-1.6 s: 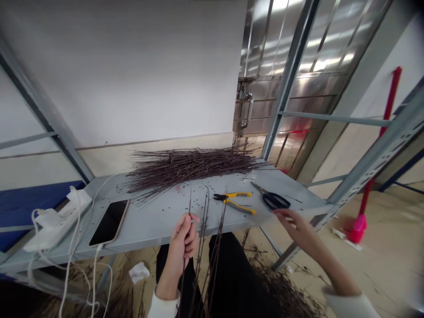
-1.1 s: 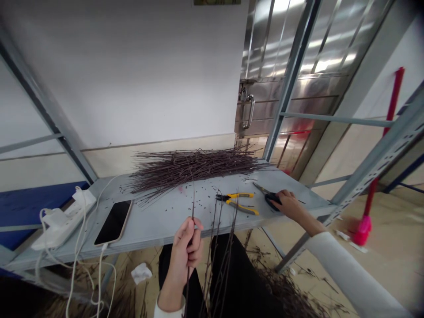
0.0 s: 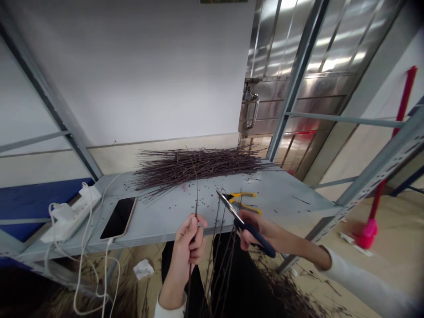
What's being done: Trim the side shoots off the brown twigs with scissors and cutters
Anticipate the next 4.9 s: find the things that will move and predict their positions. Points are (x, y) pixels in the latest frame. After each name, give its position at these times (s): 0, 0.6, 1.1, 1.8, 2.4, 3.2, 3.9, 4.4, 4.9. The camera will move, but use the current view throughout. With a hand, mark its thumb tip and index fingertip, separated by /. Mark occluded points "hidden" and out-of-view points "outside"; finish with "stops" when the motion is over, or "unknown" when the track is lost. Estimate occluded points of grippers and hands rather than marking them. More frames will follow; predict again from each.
dark-handled scissors: (242, 224) (248, 238) (253, 240) hidden hidden hidden (296, 205) (291, 204) (301, 211)
thin brown branching twig: (196, 215) (201, 217) (213, 220) (216, 222) (227, 223) (226, 226) (196, 219) (198, 219) (199, 221)
left hand: (197, 217)/(203, 227) (202, 221)/(208, 231) (214, 227)/(221, 236) (216, 229)/(223, 230) (225, 241)/(229, 221) (226, 231)/(235, 241) (197, 221)/(204, 231) (200, 221)/(207, 232) (201, 225)/(209, 236)
right hand: (240, 233)/(241, 230) (244, 243)/(241, 240) unknown

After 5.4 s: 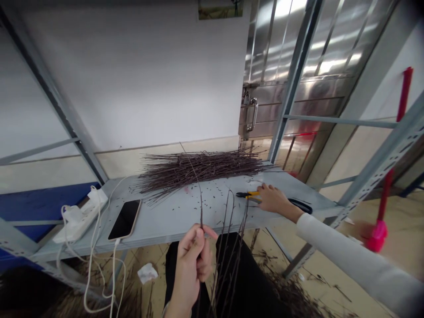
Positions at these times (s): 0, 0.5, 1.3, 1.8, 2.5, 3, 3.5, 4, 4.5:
yellow-handled cutters: (252, 195) (277, 179) hidden (252, 223) (239, 218) (257, 229) (357, 198) (305, 192) (279, 195)
thin brown branching twig: (202, 223) (213, 223) (225, 232) (222, 230) (219, 226) (222, 226) (212, 223) (216, 228) (216, 235)
left hand: (203, 227)/(213, 239) (214, 228)/(224, 240) (224, 236)/(235, 252) (224, 234)/(232, 249) (225, 228)/(231, 242) (221, 228)/(230, 243) (219, 225)/(226, 234) (229, 250)/(224, 238) (223, 240)/(225, 240)
right hand: (260, 203)/(257, 193) (277, 189)/(273, 175) (262, 236)/(245, 217) (264, 233)/(245, 216) (251, 225)/(240, 211) (273, 252)/(255, 239) (340, 194)/(346, 187) (291, 193)/(295, 189) (269, 198)/(267, 193)

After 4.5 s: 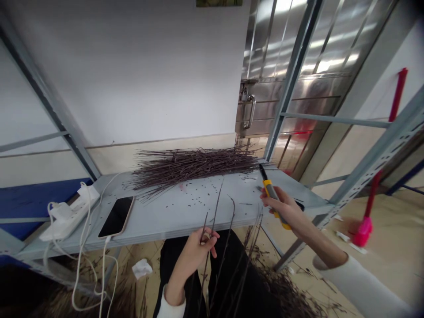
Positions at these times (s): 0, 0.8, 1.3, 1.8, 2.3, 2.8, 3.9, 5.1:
dark-handled scissors: (298, 204) (298, 204) (278, 196) (282, 198) (284, 188) (264, 210) (256, 217) (272, 211)
yellow-handled cutters: (272, 193) (234, 191) (241, 195) stops
thin brown branching twig: (209, 233) (213, 232) (218, 221) (217, 211) (220, 215) (217, 217) (223, 216) (234, 218)
left hand: (216, 237)/(218, 238) (216, 244)/(220, 241) (220, 226)/(223, 221) (222, 213)/(221, 208) (223, 219)/(224, 213) (219, 223)/(221, 216) (214, 228)/(223, 223) (235, 229)/(241, 220)
right hand: (262, 196)/(261, 191) (233, 197)/(234, 188) (274, 201)/(273, 199) (281, 205)/(288, 203) (269, 202)/(276, 193) (254, 219)/(256, 209) (251, 221)/(264, 215) (255, 215)/(264, 204)

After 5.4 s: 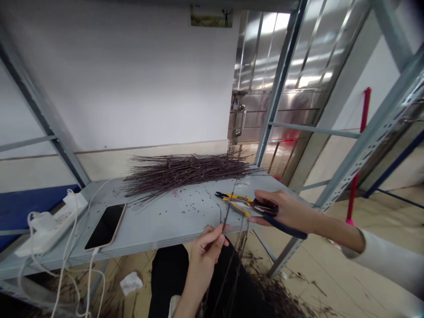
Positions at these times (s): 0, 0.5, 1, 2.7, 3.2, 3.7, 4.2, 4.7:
dark-handled scissors: (265, 216) (265, 219) (267, 219) (269, 203) stops
yellow-handled cutters: (234, 202) (234, 202) (234, 202) hidden (257, 196) (254, 217) (240, 207) (231, 207)
thin brown branching twig: (225, 223) (221, 219) (217, 216) (201, 223) (201, 224) (208, 226) stops
left hand: (225, 233)/(231, 225) (210, 238)/(219, 221) (205, 232)/(214, 219) (200, 230)/(203, 222) (201, 231)/(204, 223) (208, 234)/(211, 225) (212, 236)/(214, 227) (213, 237)/(212, 223)
right hand: (249, 218)/(267, 209) (248, 221)/(257, 213) (255, 225)/(267, 214) unknown

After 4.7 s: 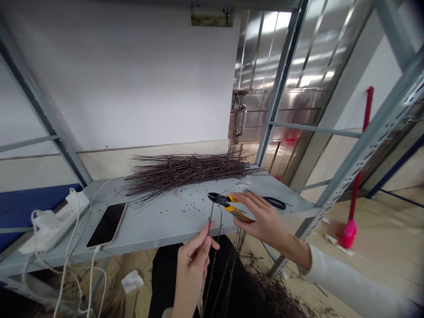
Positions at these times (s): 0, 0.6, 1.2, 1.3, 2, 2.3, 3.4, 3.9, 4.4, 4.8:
yellow-handled cutters: (231, 206) (246, 237) (245, 221) (245, 221) (232, 212) (234, 218) (243, 219) (248, 228) (255, 248) (252, 240)
thin brown branching twig: (210, 223) (209, 226) (209, 221) (210, 221) (210, 226) (203, 222) (214, 227) (210, 230) (214, 236) (213, 225)
left hand: (213, 235)/(211, 221) (206, 229)/(213, 223) (202, 232)/(210, 222) (204, 232)/(212, 223) (209, 241)/(213, 231) (198, 235)/(205, 225) (205, 240)/(219, 233) (191, 240)/(209, 229) (199, 238)/(218, 234) (197, 238)/(212, 225)
right hand: (235, 214)/(229, 197) (255, 242)/(233, 241) (243, 233)/(234, 216) (245, 234)/(235, 218) (236, 217)/(231, 202) (231, 230)/(227, 212) (240, 231)/(232, 210) (258, 240)/(237, 219) (261, 268)/(246, 256) (256, 254)/(240, 252)

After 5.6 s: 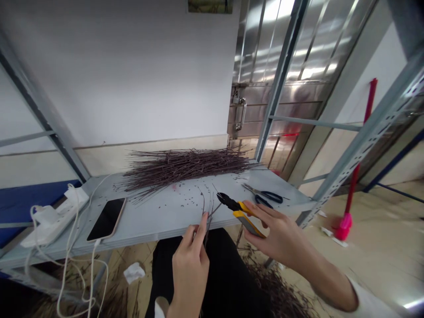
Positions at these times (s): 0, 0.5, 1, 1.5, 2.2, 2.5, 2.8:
yellow-handled cutters: (242, 213) (235, 231) (244, 230) (234, 216) (238, 236) (247, 248) (248, 233)
thin brown branching twig: (210, 216) (206, 210) (212, 226) (209, 225) (207, 222) (211, 226) (212, 221)
left hand: (192, 242)/(207, 215) (193, 233)/(203, 211) (203, 235)/(216, 232) (205, 238)/(211, 227) (195, 229)/(208, 229) (196, 229)/(212, 224) (200, 230)/(213, 224)
right hand: (249, 225)/(241, 203) (234, 233)/(218, 226) (245, 247)/(226, 223) (237, 223)/(228, 203) (235, 251)/(224, 241) (260, 260)/(231, 253) (246, 249)/(233, 230)

